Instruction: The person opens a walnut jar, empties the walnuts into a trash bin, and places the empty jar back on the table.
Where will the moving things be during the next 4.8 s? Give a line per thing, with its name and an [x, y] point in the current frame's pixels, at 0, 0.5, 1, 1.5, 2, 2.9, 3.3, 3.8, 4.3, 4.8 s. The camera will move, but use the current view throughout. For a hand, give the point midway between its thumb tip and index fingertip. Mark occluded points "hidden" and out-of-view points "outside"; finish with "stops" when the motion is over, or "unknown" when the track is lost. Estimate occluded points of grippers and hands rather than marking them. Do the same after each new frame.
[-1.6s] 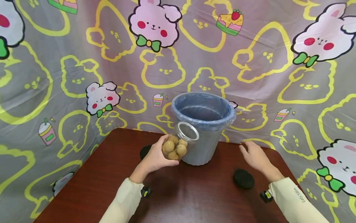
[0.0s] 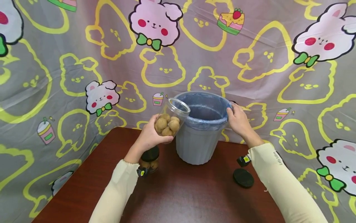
tall clear plastic jar: [172, 118] [173, 115] [172, 112] [172, 105] [174, 100] [178, 97] stops
bunch of walnuts: [167, 125] [167, 122] [166, 118] [165, 110] [167, 105] [170, 101] [171, 100] [172, 100] [172, 99] [179, 100]
left hand: [167, 126] [167, 123] [166, 119] [166, 111] [167, 107] [169, 102] [169, 101] [168, 99] [169, 97] [171, 95]

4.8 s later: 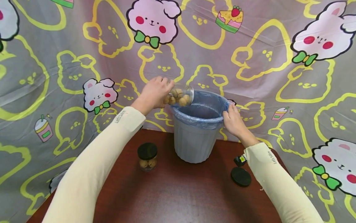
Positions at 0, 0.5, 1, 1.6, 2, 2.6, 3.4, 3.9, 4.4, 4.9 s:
bunch of walnuts: [177, 98] [177, 97] [179, 97] [179, 97] [179, 98] [177, 99] [181, 102] [188, 111] hidden hidden
left hand: [169, 94] [171, 91] [170, 94] [170, 94] [170, 93] [169, 89] [172, 89] [169, 85] [172, 80] [168, 83]

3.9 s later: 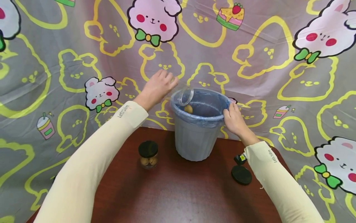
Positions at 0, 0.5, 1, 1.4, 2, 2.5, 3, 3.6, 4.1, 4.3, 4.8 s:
tall clear plastic jar: [180, 92] [182, 92] [180, 90] [173, 87] [159, 90] [146, 100] [137, 111] [134, 120] [132, 128] [132, 131] [133, 136]
left hand: [170, 83] [173, 78] [169, 81] [163, 86] [150, 93] [140, 105] [134, 117] [131, 127] [130, 135] [131, 137] [132, 142]

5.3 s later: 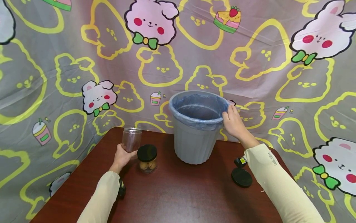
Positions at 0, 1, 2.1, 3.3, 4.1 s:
tall clear plastic jar: [132, 141] [126, 144] stops
left hand: [130, 148] [126, 154] [125, 154] [126, 163] [136, 167]

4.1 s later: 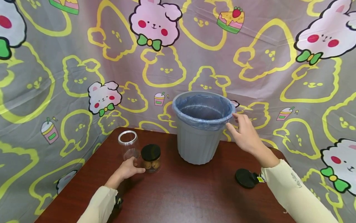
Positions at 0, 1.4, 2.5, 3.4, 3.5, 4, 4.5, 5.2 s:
small walnut jar with black lid: [151, 159] [151, 158] [151, 158] [155, 157] [156, 158] [164, 160] [171, 162] [176, 163]
left hand: [140, 166] [147, 162] [151, 159] [154, 160] [155, 160] [163, 162] [169, 164] [173, 165]
right hand: [230, 119] [203, 156] [188, 160] [181, 158] [180, 157] [181, 155] [182, 154] [184, 156]

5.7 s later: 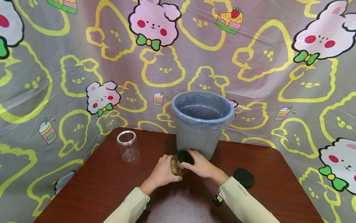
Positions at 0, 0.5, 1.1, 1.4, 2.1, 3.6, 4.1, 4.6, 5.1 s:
small walnut jar with black lid: [181, 164] [185, 163] [187, 162] [188, 162] [189, 163] [191, 169] stops
left hand: [177, 167] [182, 167] [185, 167] [186, 167] [187, 168] [191, 174] stops
right hand: [184, 156] [188, 155] [190, 153] [190, 153] [190, 154] [192, 162] [193, 157] [193, 158] [192, 160]

